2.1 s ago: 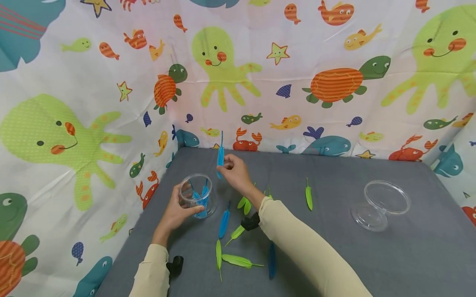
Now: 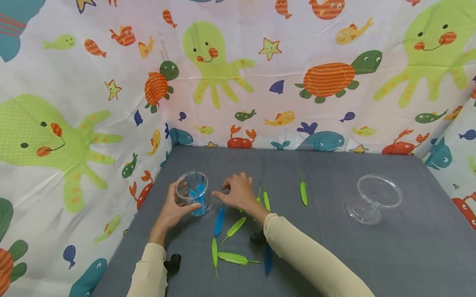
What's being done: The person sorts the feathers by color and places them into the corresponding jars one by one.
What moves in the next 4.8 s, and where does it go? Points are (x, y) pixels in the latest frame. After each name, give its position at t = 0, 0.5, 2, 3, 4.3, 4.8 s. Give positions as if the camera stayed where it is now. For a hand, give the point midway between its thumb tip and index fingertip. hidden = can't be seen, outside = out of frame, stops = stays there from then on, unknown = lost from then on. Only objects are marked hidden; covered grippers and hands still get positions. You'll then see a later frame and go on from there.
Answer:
blue feather: (219, 222) (219, 222) (224, 177) (200, 173) (200, 191) hidden
right hand: (220, 192) (223, 215) (225, 173) (201, 169) (208, 170) (225, 177)

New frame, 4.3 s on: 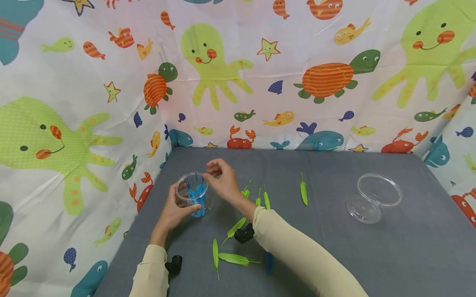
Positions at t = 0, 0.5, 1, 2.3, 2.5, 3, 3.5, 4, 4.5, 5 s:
light blue feather: (294, 241) (294, 241) (294, 241) (294, 241) (294, 241) (294, 229) (299, 217) (293, 201) (265, 184) (241, 174)
right hand: (208, 171) (225, 177) (242, 187) (274, 216) (284, 222) (298, 232) (303, 223) (290, 203) (263, 184) (240, 173)

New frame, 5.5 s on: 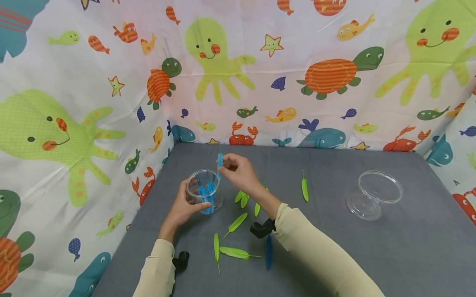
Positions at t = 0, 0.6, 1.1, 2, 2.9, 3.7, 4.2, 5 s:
light blue feather: (220, 165) (212, 173) (211, 190) hidden hidden hidden hidden hidden
dark blue feather: (269, 252) (269, 252) (269, 252) (269, 252) (269, 251) (264, 230) (262, 203) (246, 185)
right hand: (220, 166) (214, 172) (216, 172) (254, 197) (271, 241) (269, 235) (262, 201) (245, 182)

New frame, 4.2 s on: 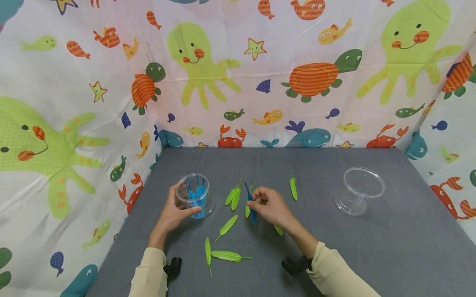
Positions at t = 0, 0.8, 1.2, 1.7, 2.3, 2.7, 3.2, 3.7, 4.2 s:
dark blue feather: (251, 205) (234, 188) (230, 187) (221, 182) (201, 175) (198, 176) (198, 190) hidden hidden
right hand: (251, 203) (233, 185) (229, 183) (220, 176) (202, 171) (198, 173) (198, 175) (218, 170) (254, 164)

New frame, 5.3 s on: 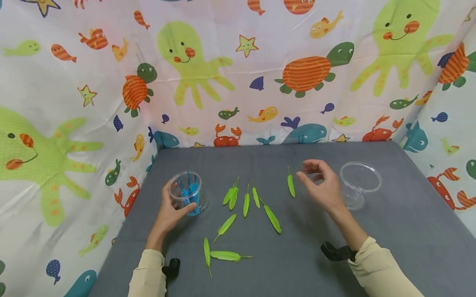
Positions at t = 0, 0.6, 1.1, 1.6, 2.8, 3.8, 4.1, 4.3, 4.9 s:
left hand: (186, 190) (182, 186) (176, 177) (206, 186) (260, 180) (287, 178) (289, 180) (293, 184) (296, 188)
right hand: (302, 168) (358, 169) (361, 177) (361, 177) (360, 180) (358, 181) stops

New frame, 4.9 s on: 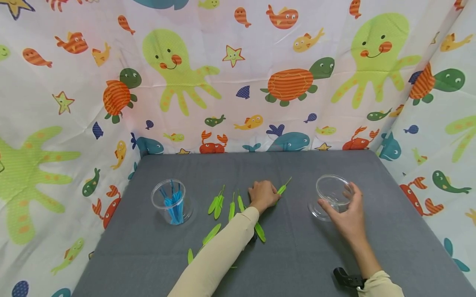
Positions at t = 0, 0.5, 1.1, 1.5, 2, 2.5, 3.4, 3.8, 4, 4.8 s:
green feather: (281, 191) (289, 177) (307, 165) (313, 170) (320, 173) (328, 175) (331, 177) (331, 177) (331, 178) (328, 199)
left hand: (280, 195) (287, 181) (307, 168) (312, 172) (321, 175) (327, 178) (330, 179) (330, 180) (330, 181) (312, 175)

